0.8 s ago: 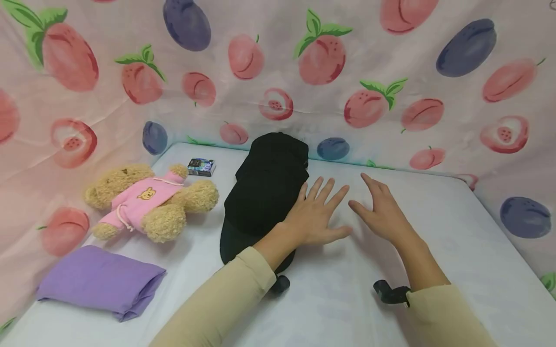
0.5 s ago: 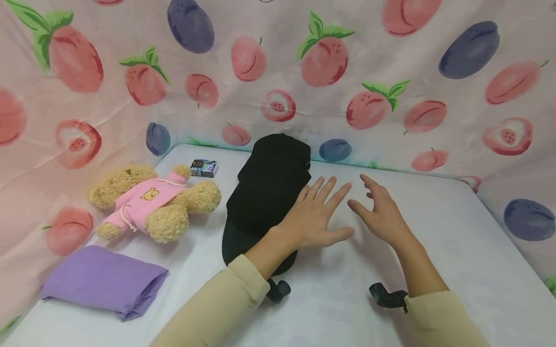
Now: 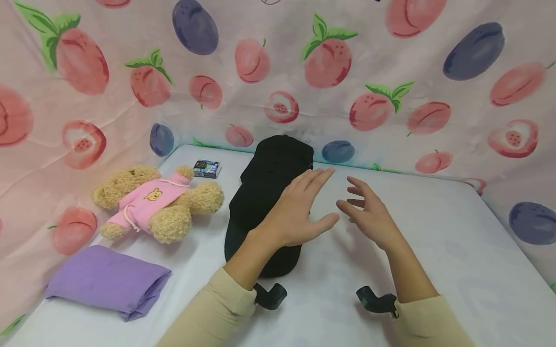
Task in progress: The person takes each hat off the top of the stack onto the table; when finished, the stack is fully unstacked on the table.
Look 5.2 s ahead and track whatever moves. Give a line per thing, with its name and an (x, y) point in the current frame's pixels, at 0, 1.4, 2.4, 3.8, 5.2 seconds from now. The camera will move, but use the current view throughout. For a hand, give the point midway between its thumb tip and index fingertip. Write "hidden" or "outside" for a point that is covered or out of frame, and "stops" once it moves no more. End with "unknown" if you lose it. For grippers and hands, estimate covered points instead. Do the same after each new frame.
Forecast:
plain black baseball cap: (262, 208) (262, 208) (272, 215) (274, 211) (317, 184)
left hand: (336, 193) (260, 190) (256, 200) (257, 196) (292, 165)
right hand: (343, 189) (304, 206) (301, 208) (302, 204) (340, 175)

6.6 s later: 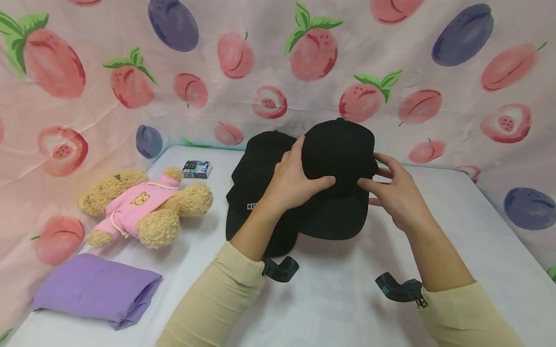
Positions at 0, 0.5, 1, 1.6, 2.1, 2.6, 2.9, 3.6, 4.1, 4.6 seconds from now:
plain black baseball cap: (337, 177) (345, 177) (354, 181) (368, 187) (376, 194) (384, 196) (386, 196) (396, 197) (402, 197) (405, 197)
left hand: (318, 155) (328, 157) (339, 162) (352, 169) (361, 176) (369, 180) (371, 180) (380, 181) (386, 181) (388, 181)
right hand: (367, 165) (375, 166) (386, 172) (399, 177) (407, 182) (414, 185) (416, 185) (425, 188) (417, 190) (419, 189)

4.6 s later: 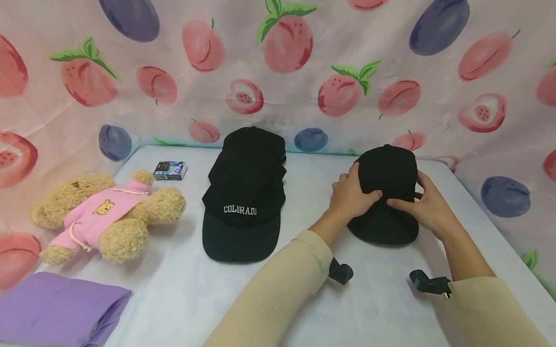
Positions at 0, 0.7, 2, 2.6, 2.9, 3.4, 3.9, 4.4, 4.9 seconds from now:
plain black baseball cap: (386, 192) (388, 193) (395, 194) (399, 193) (399, 194) (402, 191) (407, 189) (408, 186) (410, 184)
left hand: (369, 176) (369, 180) (377, 188) (371, 192) (366, 196) (360, 203) (351, 208) (344, 211) (338, 211)
right hand: (400, 183) (400, 183) (407, 183) (411, 182) (414, 181) (419, 180) (423, 177) (425, 176) unknown

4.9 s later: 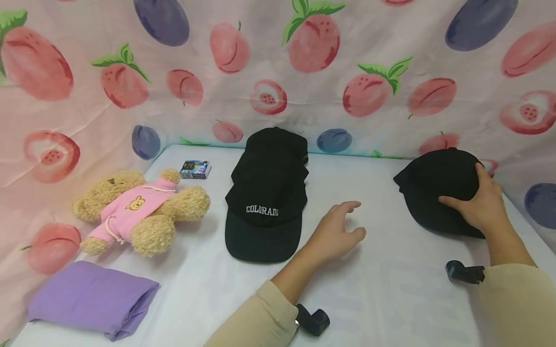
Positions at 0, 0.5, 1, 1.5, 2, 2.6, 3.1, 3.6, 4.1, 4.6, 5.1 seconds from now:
plain black baseball cap: (442, 189) (446, 186) (449, 184) (454, 182) (456, 181) (458, 180) stops
left hand: (362, 215) (351, 215) (345, 206) (339, 201) (330, 191) (308, 174) (282, 164) (253, 160) (252, 170) (252, 177) (253, 183)

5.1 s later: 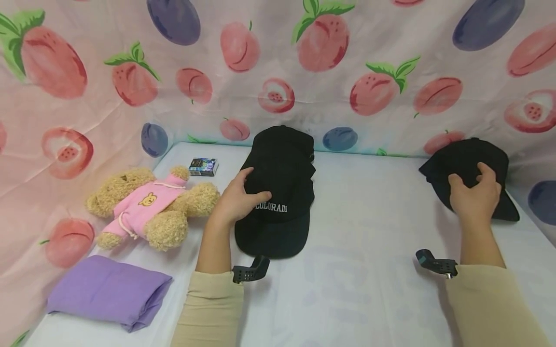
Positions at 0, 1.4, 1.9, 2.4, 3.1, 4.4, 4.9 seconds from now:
right hand: (470, 168) (406, 170) (385, 166) (368, 166) (335, 175) (308, 190) (307, 191)

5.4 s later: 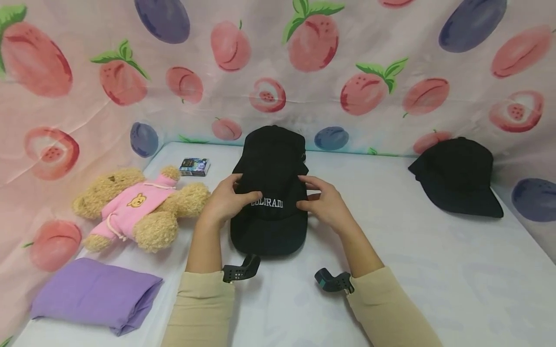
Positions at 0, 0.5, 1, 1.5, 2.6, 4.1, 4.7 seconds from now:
black COLORADO baseball cap: (269, 200) (270, 199) (272, 196) (278, 193) (295, 188) (326, 190) (333, 191)
left hand: (252, 183) (253, 181) (254, 176) (262, 173) (275, 168) (304, 172) (313, 171)
right hand: (299, 190) (300, 188) (304, 184) (310, 179) (329, 174) (359, 174) (366, 176)

